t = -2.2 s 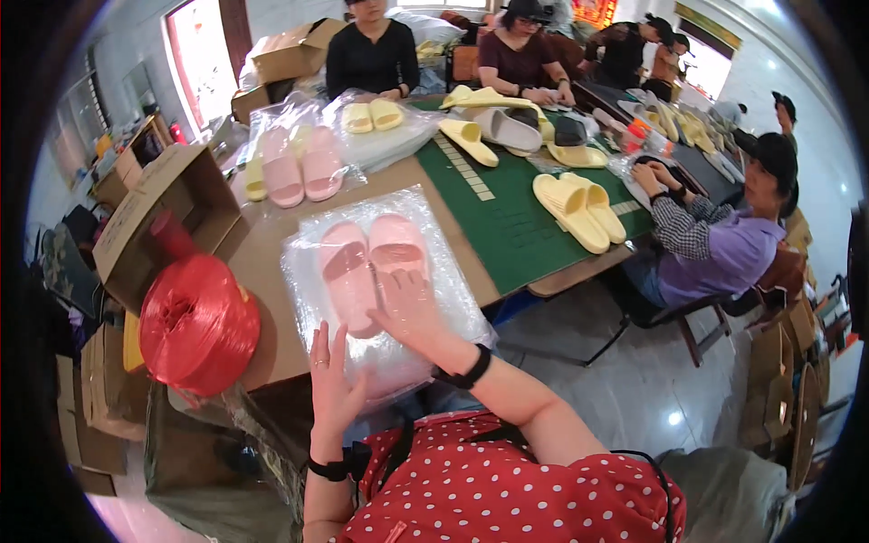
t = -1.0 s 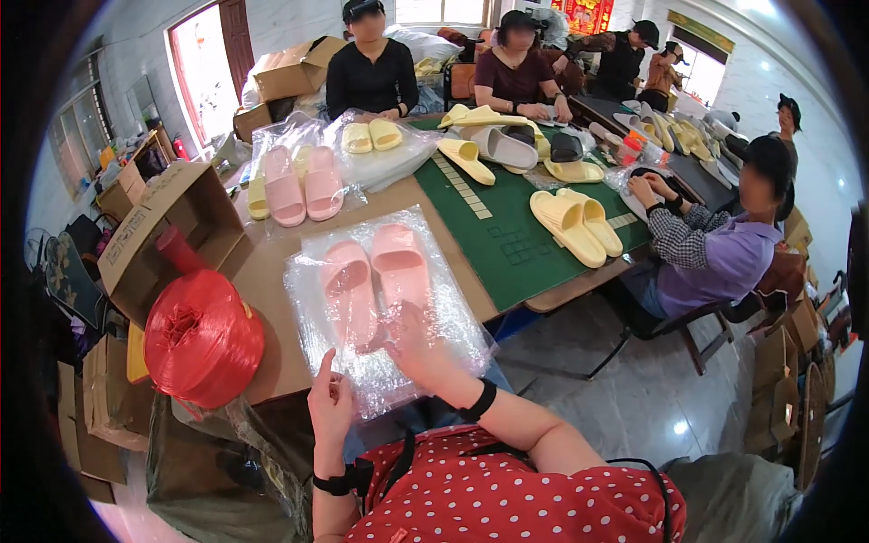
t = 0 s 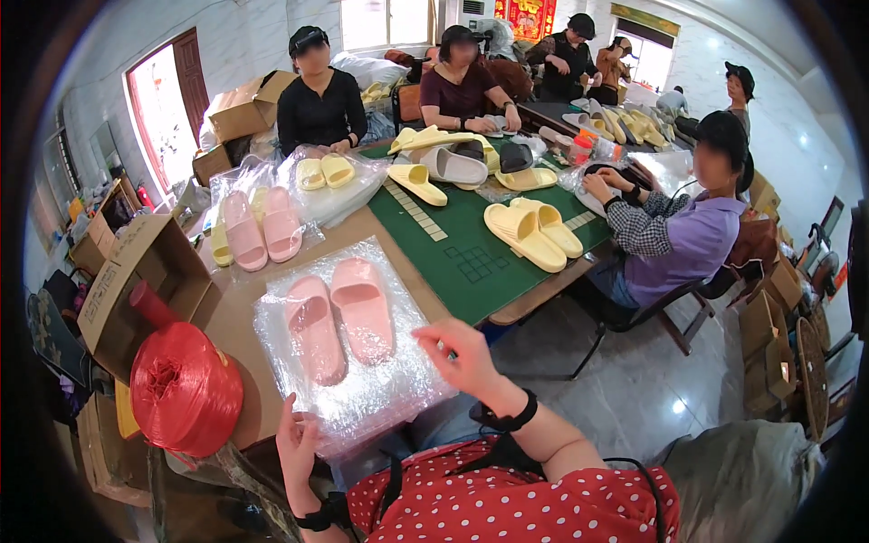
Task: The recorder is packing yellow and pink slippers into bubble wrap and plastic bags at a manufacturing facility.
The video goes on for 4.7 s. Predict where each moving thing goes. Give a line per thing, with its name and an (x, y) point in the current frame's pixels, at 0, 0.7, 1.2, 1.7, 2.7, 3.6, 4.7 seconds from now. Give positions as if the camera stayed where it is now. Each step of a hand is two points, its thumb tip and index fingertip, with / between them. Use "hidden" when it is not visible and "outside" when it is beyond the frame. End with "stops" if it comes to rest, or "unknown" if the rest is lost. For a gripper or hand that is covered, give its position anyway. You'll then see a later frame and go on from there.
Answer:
pair of pink slippers in a clear plastic bag: (341, 323) (342, 323) (343, 321) (338, 323) (328, 308) (270, 344) (270, 345)
stack of clear plastic bags: (668, 170) (668, 170) (668, 170) (668, 170) (668, 170) (573, 164) (526, 222)
left hand: (309, 423)/(295, 395) (321, 418)/(322, 405) (324, 418)/(321, 404) (290, 392)/(278, 373) (311, 349)/(323, 342) (260, 390)/(233, 377) (430, 314)/(440, 321)
right hand: (421, 351)/(415, 343) (435, 369)/(414, 360) (439, 366)/(427, 357) (435, 344)/(421, 334) (353, 360)/(347, 325) (587, 219)/(566, 216) (553, 247)/(541, 251)

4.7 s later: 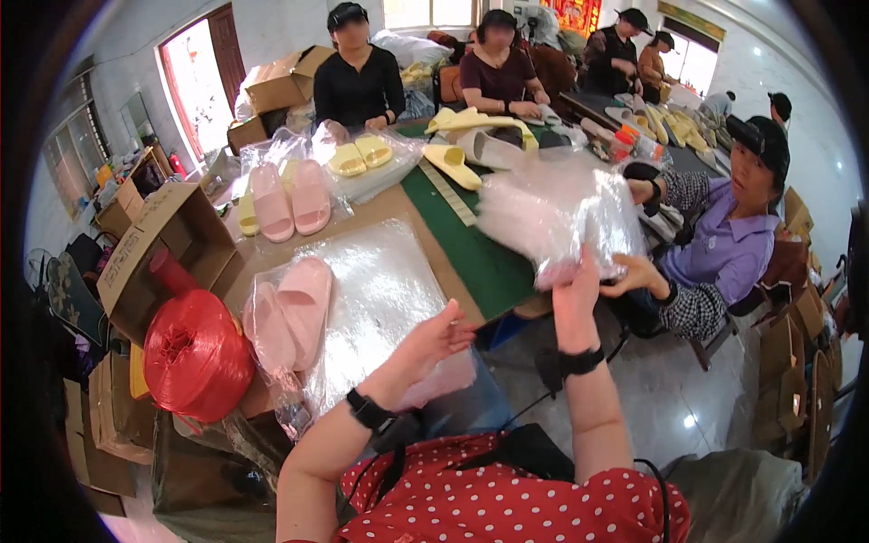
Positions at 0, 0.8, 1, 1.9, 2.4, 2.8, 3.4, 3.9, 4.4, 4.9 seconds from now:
pair of pink slippers in a clear plastic bag: (288, 319) (288, 319) (288, 319) (288, 319) (288, 319) (288, 319) (256, 320) (263, 329) (258, 344) (197, 313)
stack of clear plastic bags: (559, 217) (470, 236) (410, 242) (348, 321) (359, 320) (361, 321) (358, 319) (362, 320) (359, 322) (368, 306)
left hand: (451, 302)/(462, 309) (456, 218)/(461, 212) (393, 226)/(400, 214) (291, 329)/(296, 313) (285, 330)/(293, 320) (286, 328)/(292, 318) (283, 319)/(282, 305) (270, 348)/(249, 334) (237, 328)/(243, 316) (139, 318)/(153, 290)
right hand: (586, 246)/(573, 248) (513, 294)/(522, 274) (455, 300)/(452, 281) (496, 307)/(467, 303) (443, 286)/(425, 303) (434, 292)/(419, 308) (423, 318)/(423, 323) (423, 319)/(427, 319) (423, 319)/(424, 322) (430, 312)/(429, 317)

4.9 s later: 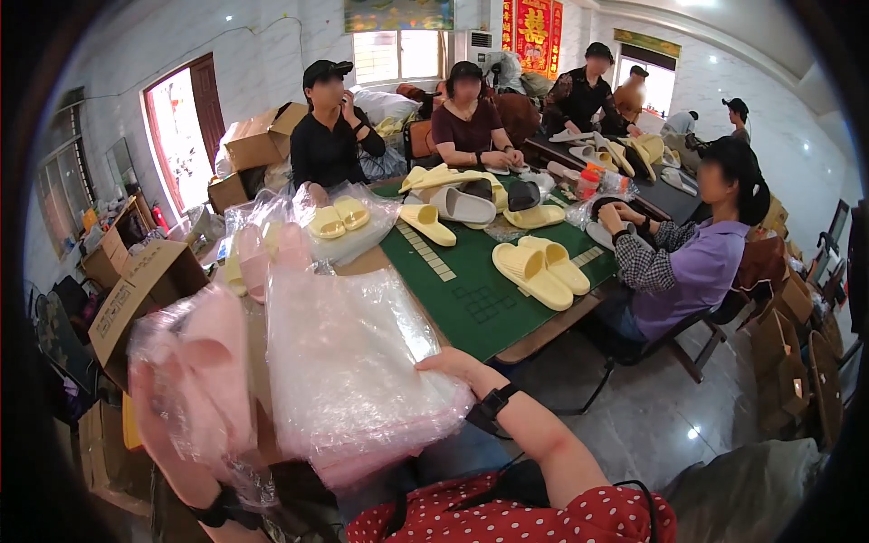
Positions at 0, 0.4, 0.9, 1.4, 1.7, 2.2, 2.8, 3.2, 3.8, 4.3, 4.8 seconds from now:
pair of pink slippers in a clear plastic bag: (197, 373) (171, 351) (333, 323) (337, 342) (337, 342) (337, 342) (337, 342) (337, 342) (330, 344) (339, 349) (345, 358)
stack of clear plastic bags: (357, 364) (363, 374) (385, 402) (367, 392) (362, 401) (363, 401) (349, 389) stops
left hand: (141, 375)/(153, 349) (132, 335)/(116, 296) (279, 304)/(283, 294) (281, 407)/(263, 401) (300, 418)/(292, 400) (306, 412)/(292, 397) (336, 402)/(282, 365) (302, 411)/(288, 381) (330, 421)/(316, 389) (303, 428)/(306, 434) (305, 451)/(293, 422)
right hand: (415, 366)/(415, 371) (415, 374)/(410, 362) (407, 379)/(401, 367) (410, 377)/(400, 360) (417, 379)/(406, 366) (423, 369)/(430, 356) (399, 343)/(408, 300) (411, 353)/(398, 318) (354, 398)/(339, 374) (372, 394)/(372, 376) (390, 462)/(370, 436)

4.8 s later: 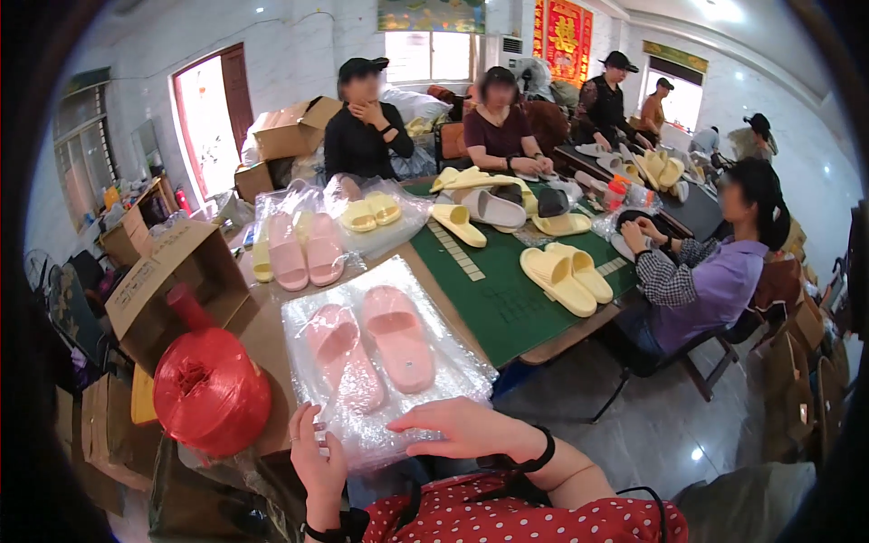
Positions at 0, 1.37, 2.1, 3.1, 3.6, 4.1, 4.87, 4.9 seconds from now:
left hand: (325, 438)/(317, 408) (310, 396)/(299, 381) (330, 415)/(308, 377) (335, 449)/(338, 439) (329, 452)/(328, 441) (319, 439)/(320, 428) (306, 399)/(313, 401) (307, 401)/(314, 403)
right hand: (412, 451)/(394, 425) (433, 347)/(440, 334) (444, 382)/(444, 340) (467, 400)/(464, 397) (468, 394)/(465, 386) (454, 397)/(448, 391) (446, 349)/(439, 354) (447, 351)/(440, 357)

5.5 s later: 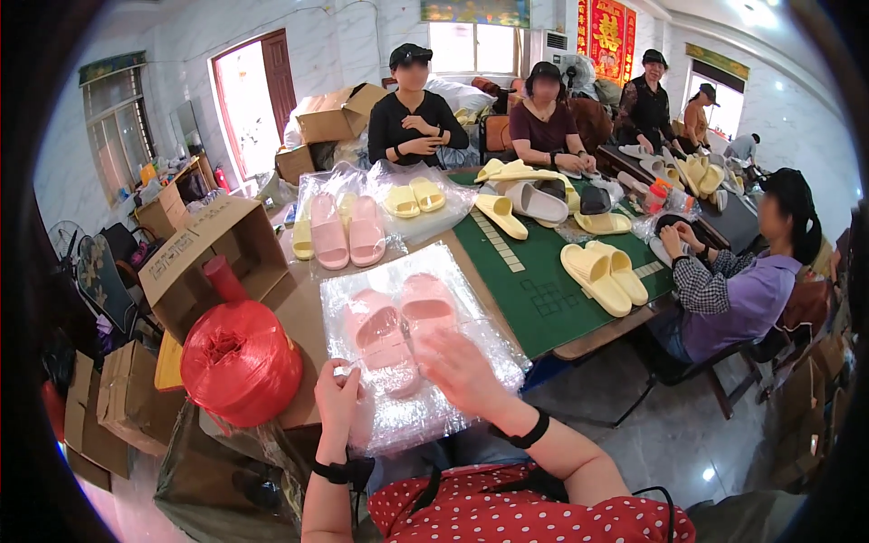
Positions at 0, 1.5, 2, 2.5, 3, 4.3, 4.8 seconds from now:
left hand: (356, 372)/(348, 366) (398, 385)/(387, 358) stops
right hand: (427, 379)/(416, 352) (399, 393)/(401, 356) (437, 368)/(448, 331) (422, 378)/(431, 342) (423, 378)/(433, 342) (438, 369)/(446, 336) (438, 370)/(447, 338)

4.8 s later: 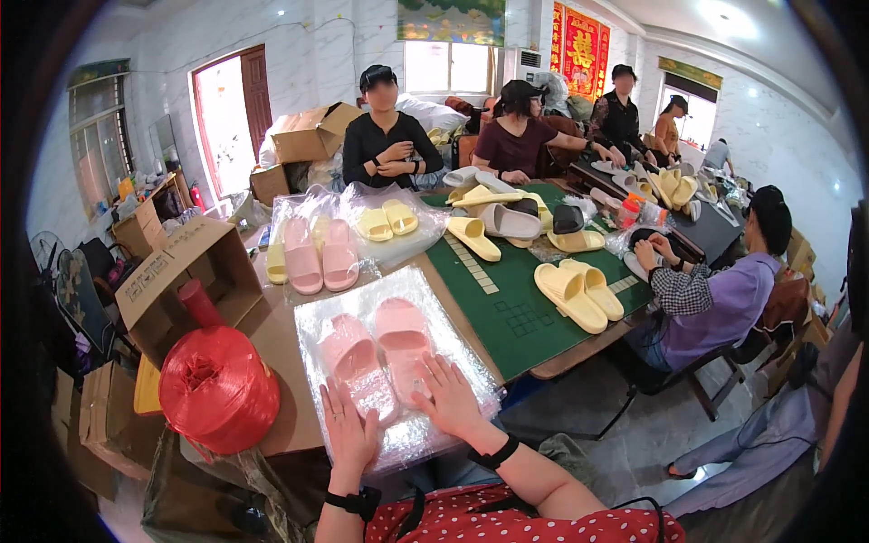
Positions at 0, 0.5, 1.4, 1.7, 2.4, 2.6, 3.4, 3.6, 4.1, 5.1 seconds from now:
pair of pink slippers in a clear plastic bag: (380, 353) (382, 355) (383, 356) (383, 353) (382, 352) (380, 351) (381, 346) (390, 342) (391, 346) (125, 497)
left hand: (375, 418)/(347, 387) (375, 407)/(327, 388) (374, 399)/(333, 377) (388, 401)/(355, 368) (379, 399)/(363, 382) (369, 403)/(357, 384) (359, 408)/(343, 382) (361, 415)/(346, 389) (373, 430)/(366, 408) (167, 542)/(156, 532)
right hand: (414, 395)/(422, 363) (417, 394)/(423, 364) (418, 391)/(423, 360) (419, 393)/(425, 361) (417, 393)/(424, 363) (414, 398)/(424, 361) (423, 393)/(437, 359) (433, 392)/(452, 356) (441, 396)/(461, 358) (400, 419)/(401, 385)

